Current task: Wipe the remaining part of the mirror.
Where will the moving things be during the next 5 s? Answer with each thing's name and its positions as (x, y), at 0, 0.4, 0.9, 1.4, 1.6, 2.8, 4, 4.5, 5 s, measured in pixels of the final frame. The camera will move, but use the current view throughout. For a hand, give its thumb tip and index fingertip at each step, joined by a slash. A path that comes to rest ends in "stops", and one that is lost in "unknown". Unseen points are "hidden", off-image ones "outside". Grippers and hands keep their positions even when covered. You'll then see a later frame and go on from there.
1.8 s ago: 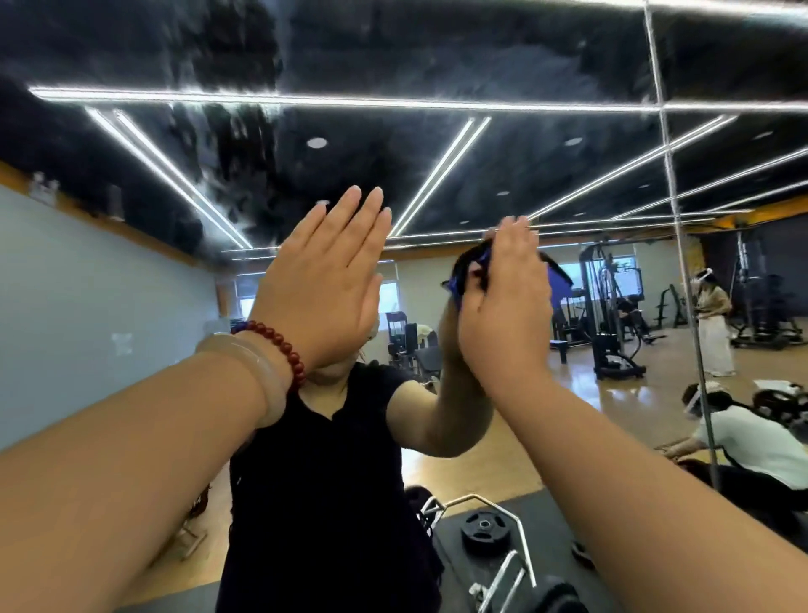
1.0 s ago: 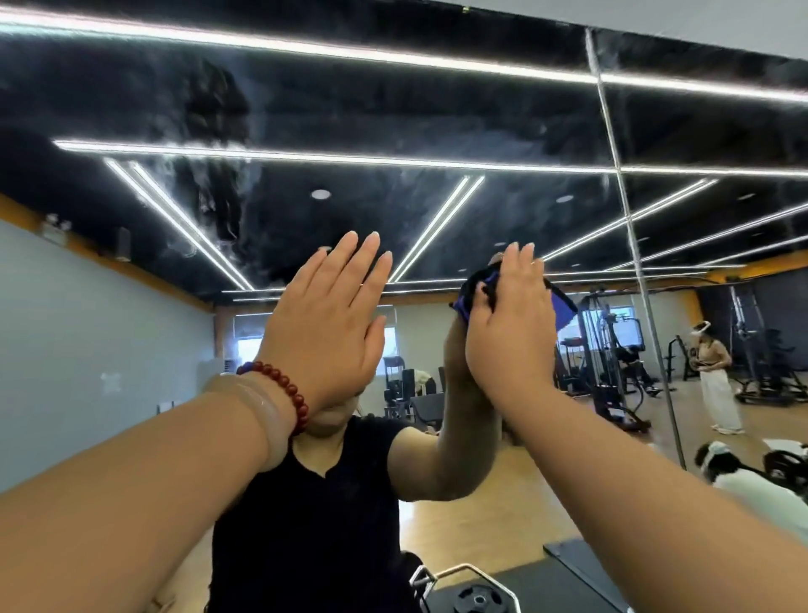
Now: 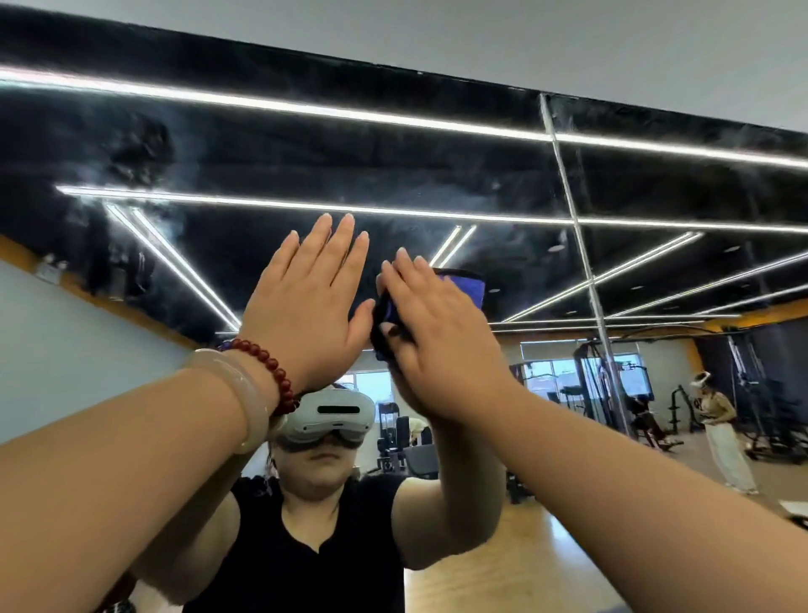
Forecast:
blue cleaning cloth with black trim: (432, 308) (437, 258) (420, 215) (435, 194) (446, 176) (482, 162) (516, 454) (531, 514) (543, 469)
left hand: (372, 295)/(362, 230) (368, 260)/(357, 207) (357, 195)/(348, 134) (356, 186)/(349, 129) (354, 181)/(348, 124) (361, 196)/(347, 138) (448, 460)/(430, 385) (453, 497)/(432, 415) (450, 505)/(433, 424)
right hand: (386, 328)/(383, 269) (396, 263)/(397, 211) (380, 223)/(371, 167) (399, 190)/(397, 154) (406, 165)/(411, 124) (452, 139)/(471, 108) (472, 450)/(484, 382) (485, 511)/(495, 438) (508, 464)/(521, 401)

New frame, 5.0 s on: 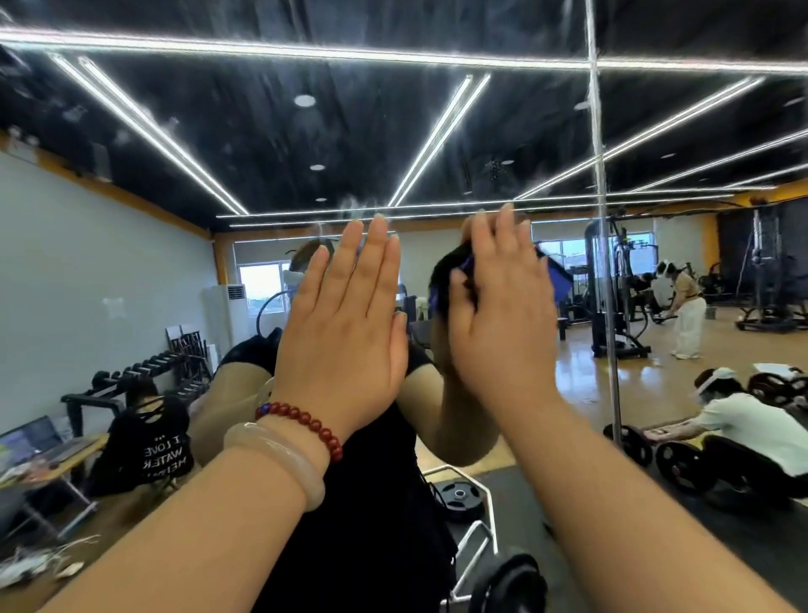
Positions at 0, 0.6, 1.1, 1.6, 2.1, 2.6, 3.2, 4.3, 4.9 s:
blue cleaning cloth with black trim: (500, 278) (525, 280) (493, 327) (487, 347) (499, 371) (506, 328) (529, 272) (384, 356) (335, 312)
left hand: (399, 307)/(384, 231) (400, 306)/(385, 231) (394, 310)/(383, 233) (393, 310)/(382, 234) (411, 330)/(408, 259) (418, 355)/(423, 283) (414, 350)/(418, 282) (294, 361)/(285, 285) (292, 354)/(298, 288)
right hand: (464, 273)/(485, 212) (489, 257)/(533, 207) (457, 315)/(496, 259) (444, 338)/(478, 280) (465, 361)/(499, 315) (495, 341)/(517, 291) (494, 286)/(536, 229) (346, 406)/(348, 323) (325, 357)/(325, 272)

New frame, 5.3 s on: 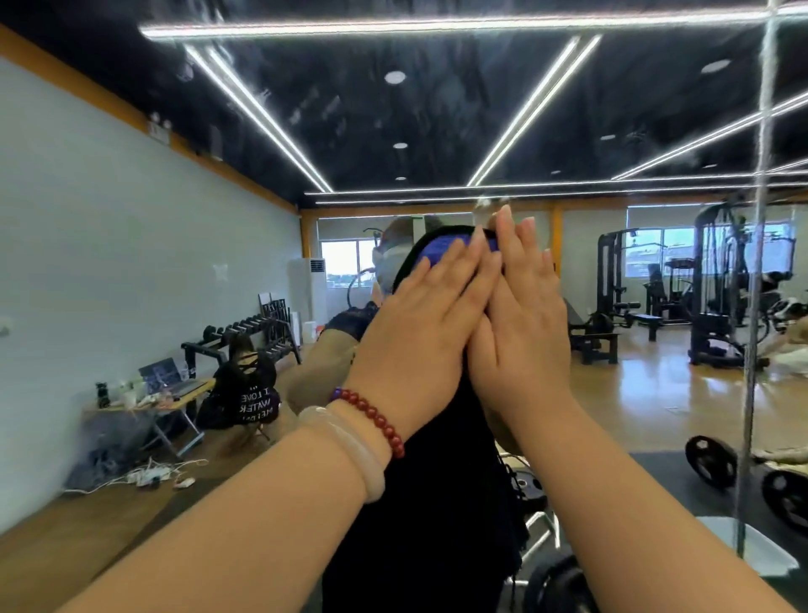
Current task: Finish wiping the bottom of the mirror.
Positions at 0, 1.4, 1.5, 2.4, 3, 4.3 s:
blue cleaning cloth with black trim: (448, 272) (314, 214) (315, 220) (190, 228) (132, 219) (127, 241)
left hand: (472, 309)/(491, 240) (349, 246)/(347, 182) (346, 250)/(342, 186) (215, 265)/(228, 199) (162, 248)/(169, 190) (153, 269)/(162, 206)
right hand: (477, 287)/(484, 221) (462, 281)/(489, 221) (452, 279)/(487, 218) (280, 244)/(298, 178) (273, 244)/(291, 177) (258, 256)/(272, 188)

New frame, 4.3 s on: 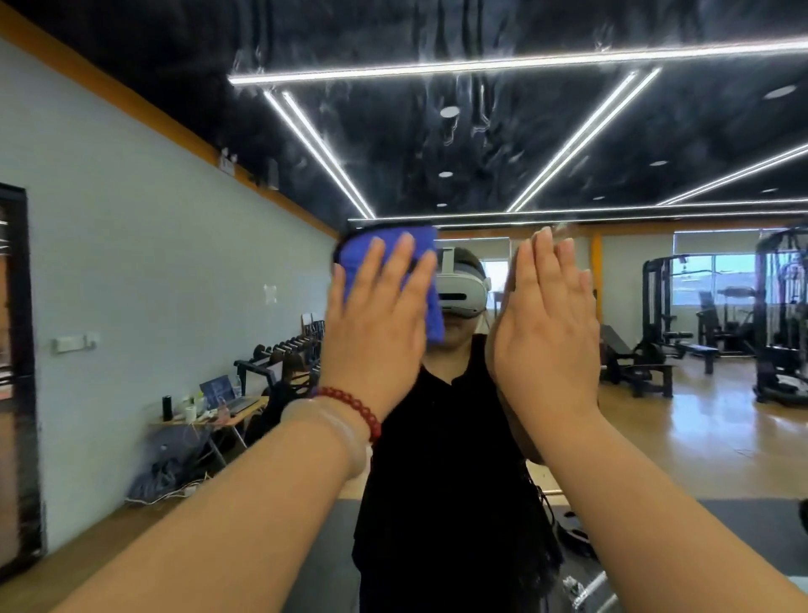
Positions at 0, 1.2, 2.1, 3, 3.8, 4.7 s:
blue cleaning cloth with black trim: (389, 283) (226, 312) (182, 287) (132, 283) (151, 322) outside
left hand: (411, 309)/(418, 253) (247, 349)/(264, 291) (200, 316)/(211, 259) (162, 313)/(163, 250) (156, 360)/(181, 304) (24, 322)/(26, 259)
right hand: (515, 299)/(530, 239) (285, 312)/(299, 254) (275, 307)/(297, 256) (275, 310)/(299, 258) (190, 316)/(200, 252) (83, 326)/(103, 267)

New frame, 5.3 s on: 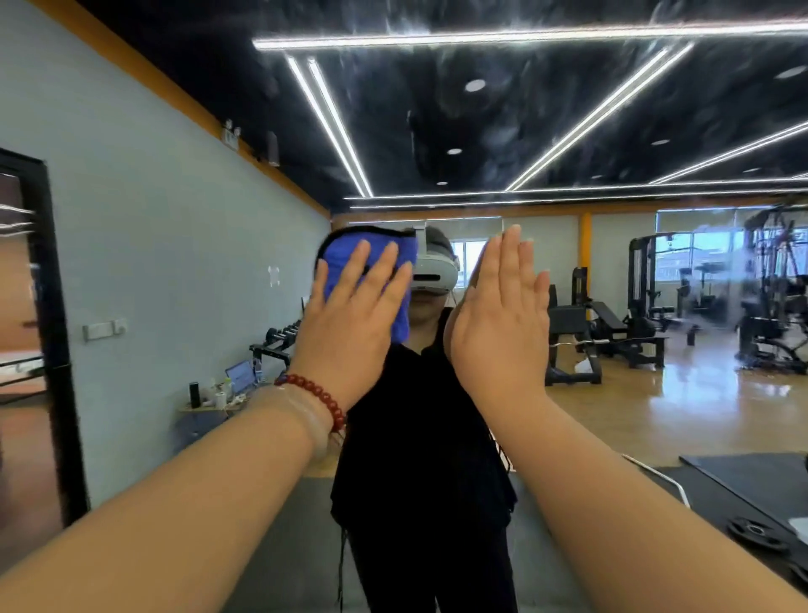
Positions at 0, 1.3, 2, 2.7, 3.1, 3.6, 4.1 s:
blue cleaning cloth with black trim: (366, 283) (310, 290) (273, 277) (217, 321) (185, 323) (155, 324) (123, 297)
left hand: (377, 327)/(394, 257) (337, 315)/(345, 253) (303, 278)/(277, 232) (249, 319)/(202, 275) (215, 334)/(194, 277) (172, 331)/(146, 271) (79, 330)/(62, 274)
right hand: (478, 289)/(502, 230) (367, 313)/(387, 260) (368, 315)/(388, 261) (295, 340)/(299, 281) (254, 324)/(265, 269) (219, 340)/(210, 284) (126, 339)/(95, 293)

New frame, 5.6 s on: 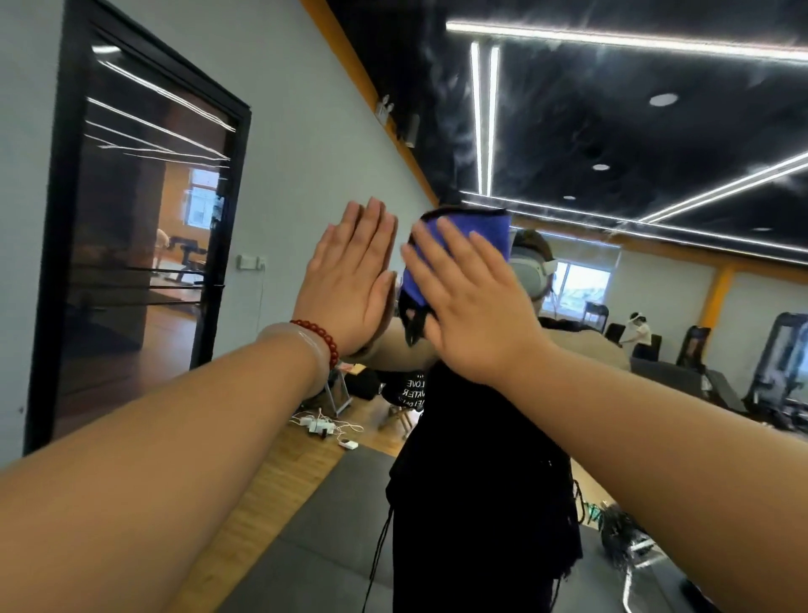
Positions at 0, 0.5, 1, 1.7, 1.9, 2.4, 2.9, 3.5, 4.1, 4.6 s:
blue cleaning cloth with black trim: (456, 265) (434, 303) (464, 243) (373, 287) (398, 206) (340, 183) (270, 273) (268, 211) (229, 216) (195, 233)
left hand: (388, 266)/(385, 207) (382, 268)/(382, 211) (385, 271)/(385, 211) (327, 263)/(322, 210) (300, 263)/(310, 208) (236, 238)/(244, 185) (191, 221)/(200, 167) (199, 232)/(200, 179) (162, 219)/(162, 167) (153, 225)/(157, 175)
right hand: (423, 311)/(414, 246) (421, 350)/(394, 291) (433, 283)/(424, 216) (352, 331)/(331, 270) (361, 245)/(361, 183) (298, 215)/(305, 148) (241, 309)/(238, 254) (239, 245)/(230, 188) (192, 254)/(176, 189) (167, 272)/(168, 223)

